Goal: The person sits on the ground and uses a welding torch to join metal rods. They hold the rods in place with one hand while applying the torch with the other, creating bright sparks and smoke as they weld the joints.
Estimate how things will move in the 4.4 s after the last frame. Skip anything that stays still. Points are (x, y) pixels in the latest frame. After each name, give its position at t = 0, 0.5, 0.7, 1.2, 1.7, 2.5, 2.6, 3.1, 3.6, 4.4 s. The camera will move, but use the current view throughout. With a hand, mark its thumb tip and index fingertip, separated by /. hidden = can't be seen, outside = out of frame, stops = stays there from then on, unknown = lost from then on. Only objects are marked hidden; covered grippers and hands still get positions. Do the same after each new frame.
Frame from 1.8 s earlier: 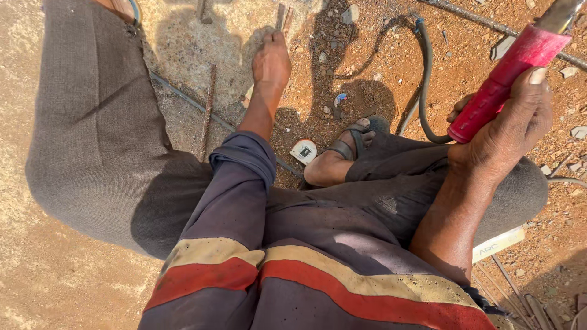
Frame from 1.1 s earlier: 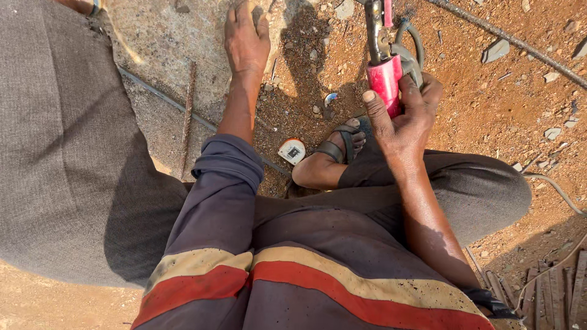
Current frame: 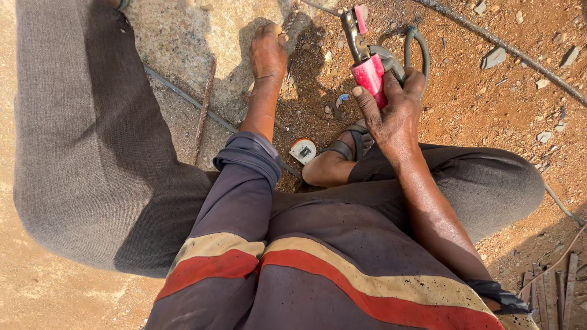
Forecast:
red welding electrode holder: (370, 77) (373, 75) (380, 72) (392, 64) (444, 60) (441, 57) (442, 40) (405, 72) (383, 74) (357, 60)
short rebar piece: (289, 21) (290, 18) (290, 24) hidden hidden (296, 6) stops
longer rusty rebar piece: (205, 110) (205, 110) (205, 110) (205, 110) (205, 110) (199, 25) (246, 44) (283, 23) (315, 6) outside
left hand: (285, 34)/(279, 27) (286, 30)/(280, 25) (287, 32)/(279, 23) (281, 33)/(274, 20) (169, 70)/(162, 73) (176, 46)/(173, 33) outside unknown
right hand: (355, 92)/(382, 67) (358, 91)/(385, 69) (367, 84)/(389, 70) (395, 62)/(384, 75) (467, 60)/(435, 50) (478, 44)/(441, 47) (463, 41)/(434, 38) (411, 74)/(394, 73) (379, 82)/(371, 78) (347, 68)/(356, 65)

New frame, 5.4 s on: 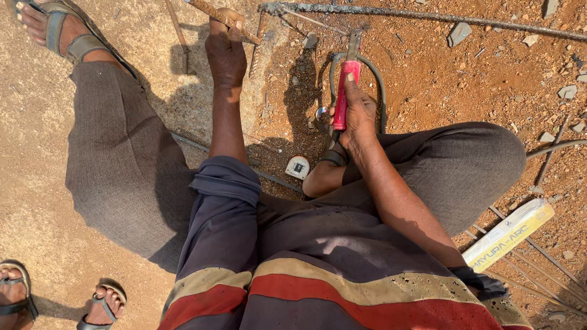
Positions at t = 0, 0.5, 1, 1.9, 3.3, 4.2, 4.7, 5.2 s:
red welding electrode holder: (348, 81) (329, 91) (328, 91) (300, 78) (331, 88) (344, 85) (329, 103) (331, 97)
longer rusty rebar piece: (223, 19) (231, 20) (230, 18) (204, 18) (241, 24) (221, 37) (239, 22) hidden
left hand: (236, 18)/(236, 16) (237, 17)/(239, 12) (235, 17)/(235, 8) (209, 21)/(194, 6) (238, 7)/outside (220, 24)/(205, 6) (228, 1)/outside unknown
right hand: (351, 80)/(344, 94) (325, 93)/(323, 104) (322, 94)/(320, 102) (290, 81)/(291, 100) (329, 88)/(327, 101) (345, 84)/(340, 98) (324, 106)/(323, 113) (328, 101)/(327, 109)

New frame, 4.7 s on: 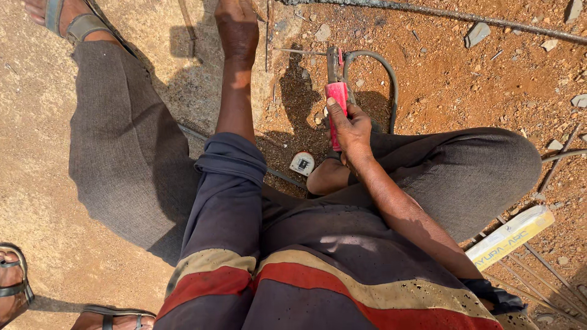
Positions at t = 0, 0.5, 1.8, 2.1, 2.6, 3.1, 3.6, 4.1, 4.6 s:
red welding electrode holder: (337, 99) (338, 93) (356, 66) (359, 64) (361, 62) (361, 70) (338, 87) (332, 86) (320, 82)
longer rusty rebar piece: (248, 9) hidden (206, 25) (187, 11) (233, 8) (242, 15) (247, 17) (249, 16) (237, 2)
right hand: (331, 102)/(329, 108) (336, 96)/(333, 104) (356, 62)/(348, 74) (369, 58)/(356, 67) (367, 61)/(358, 73) (362, 69)/(354, 84) (336, 88)/(333, 103) (329, 88)/(327, 100) (313, 93)/(325, 90)

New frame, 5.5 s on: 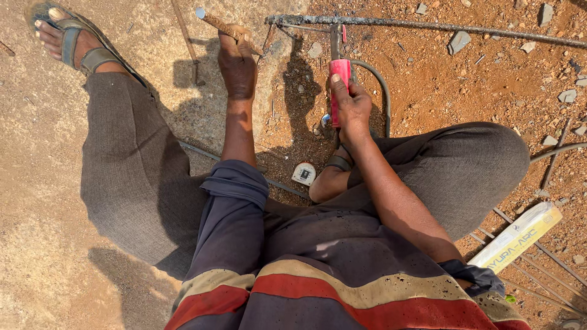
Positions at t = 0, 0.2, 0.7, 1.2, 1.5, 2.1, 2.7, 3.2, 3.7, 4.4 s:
red welding electrode holder: (339, 77) (352, 80) (335, 90) (338, 88) (344, 77) (357, 74) (340, 92) (331, 91) stops
longer rusty rebar piece: (230, 32) (227, 32) (235, 32) (236, 34) (239, 33) (239, 33) (240, 38) (239, 37) (244, 35) (247, 36)
left hand: (241, 34)/(242, 27) (239, 34)/(241, 29) (237, 30)/(234, 18) (237, 30)/(222, 8) (240, 29)/(226, 7) (242, 31)/(232, 13) (238, 32)/(222, 10) (241, 31)/(229, 10) (244, 30)/(235, 11) (248, 27)/(232, 4)
right hand: (338, 77)/(338, 83) (357, 74)/(347, 85) (340, 90)/(334, 106) (344, 87)/(334, 102) (338, 80)/(336, 86) (359, 74)/(352, 84) (340, 92)/(337, 103) (328, 94)/(326, 104) stops

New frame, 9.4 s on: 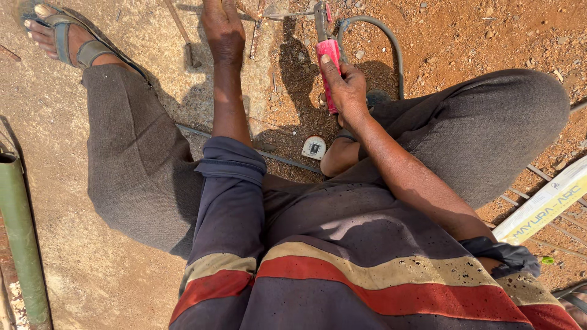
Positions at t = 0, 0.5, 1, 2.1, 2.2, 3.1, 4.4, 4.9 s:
red welding electrode holder: (328, 59) (331, 58) (332, 57) (332, 57) (332, 57) (345, 47) (374, 29) (389, 24)
longer rusty rebar piece: (240, 6) (240, 7) (240, 8) (237, 2) (236, 2) outside outside outside
right hand: (326, 58)/(322, 71) (331, 57)/(329, 74) (332, 56)/(329, 75) (333, 53)/(331, 71) (333, 53)/(331, 72) (347, 42)/(340, 59) (379, 18)/(371, 34) (396, 15)/(383, 29)

